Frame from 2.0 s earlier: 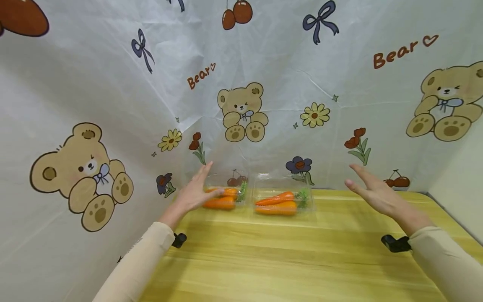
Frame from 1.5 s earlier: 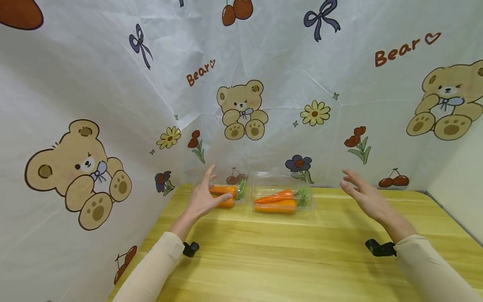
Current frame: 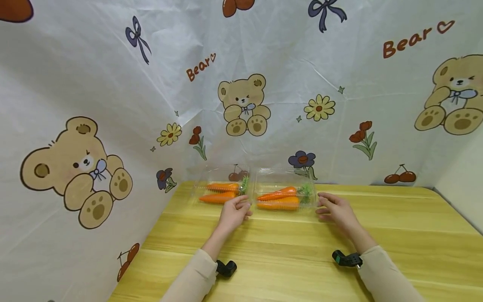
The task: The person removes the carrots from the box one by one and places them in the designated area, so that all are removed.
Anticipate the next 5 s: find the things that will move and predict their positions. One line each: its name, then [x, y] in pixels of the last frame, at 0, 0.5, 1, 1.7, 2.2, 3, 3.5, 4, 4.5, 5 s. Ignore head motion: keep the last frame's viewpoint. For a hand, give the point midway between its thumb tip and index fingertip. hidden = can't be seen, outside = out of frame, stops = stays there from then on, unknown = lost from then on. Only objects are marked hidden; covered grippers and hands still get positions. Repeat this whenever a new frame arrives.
clear plastic clamshell box: [285, 190] [286, 192] [288, 197] [288, 204] [287, 208] stops
dark orange carrot with bushy leaves: [282, 193] [283, 195] [285, 200] [285, 207] [284, 212] stops
light orange carrot with thin leaves: [282, 204] [283, 206] [285, 212] [285, 220] [285, 225] stops
left hand: [253, 200] [255, 205] [256, 211] [253, 218] stops
right hand: [323, 195] [324, 199] [326, 204] [328, 215] [329, 228] [326, 236] [327, 236] [327, 234] stops

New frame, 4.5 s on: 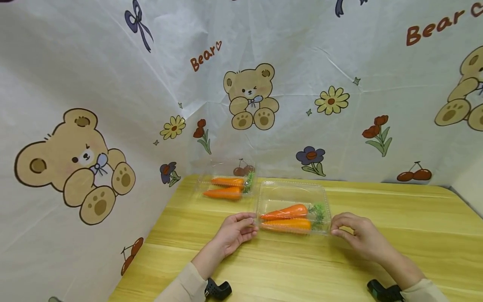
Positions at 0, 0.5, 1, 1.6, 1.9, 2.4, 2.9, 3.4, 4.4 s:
right hand: [336, 234] [334, 233] [334, 233] [333, 232] [333, 226] [336, 213] [336, 192] [334, 173] [328, 176]

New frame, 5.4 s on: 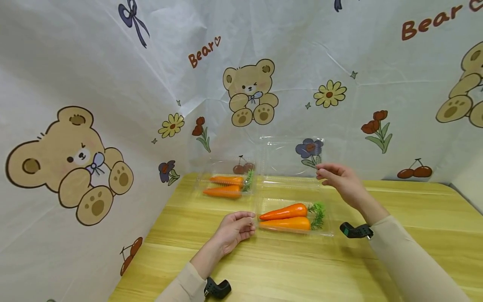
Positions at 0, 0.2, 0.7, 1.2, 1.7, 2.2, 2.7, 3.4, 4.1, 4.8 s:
dark orange carrot with bushy leaves: [290, 211] [290, 211] [290, 211] [290, 211] [290, 211] [287, 213] [288, 213] [287, 202] [307, 185] [335, 183]
right hand: [321, 171] [313, 176] [297, 187] [293, 198] [292, 209] [292, 214] [294, 215] [293, 204] [310, 187] [340, 184]

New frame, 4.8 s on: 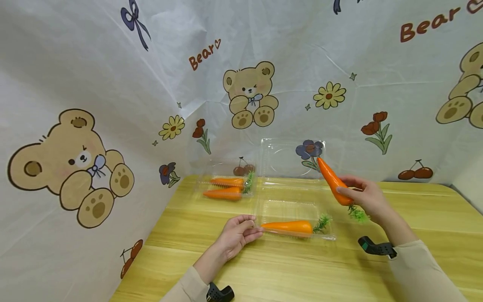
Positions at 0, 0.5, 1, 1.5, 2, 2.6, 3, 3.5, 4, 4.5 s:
dark orange carrot with bushy leaves: [336, 184] [351, 187] [365, 196] stops
right hand: [341, 185] [355, 187] [374, 196] [374, 199] [374, 200] [374, 190] [353, 182] [328, 182] [309, 195] [299, 204]

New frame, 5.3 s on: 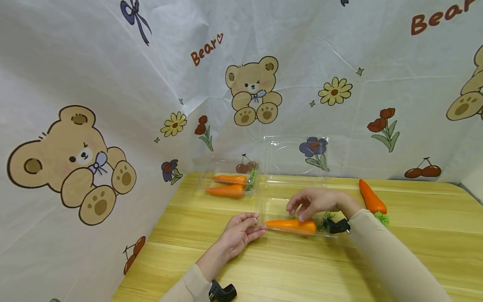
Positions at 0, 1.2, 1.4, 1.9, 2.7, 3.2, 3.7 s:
light orange carrot with thin leaves: [295, 226] [294, 223] [293, 220] [296, 204] [317, 188] [346, 189] [370, 187]
right hand: [297, 217] [300, 225] [300, 221] [301, 206] [321, 189] [350, 189] [376, 186]

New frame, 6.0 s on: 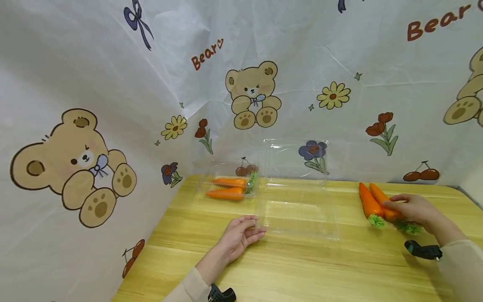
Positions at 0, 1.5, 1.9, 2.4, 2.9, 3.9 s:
clear plastic clamshell box: [298, 201] [299, 219] stops
left hand: [261, 221] [251, 219] [235, 211] [211, 203] [200, 192] [200, 186]

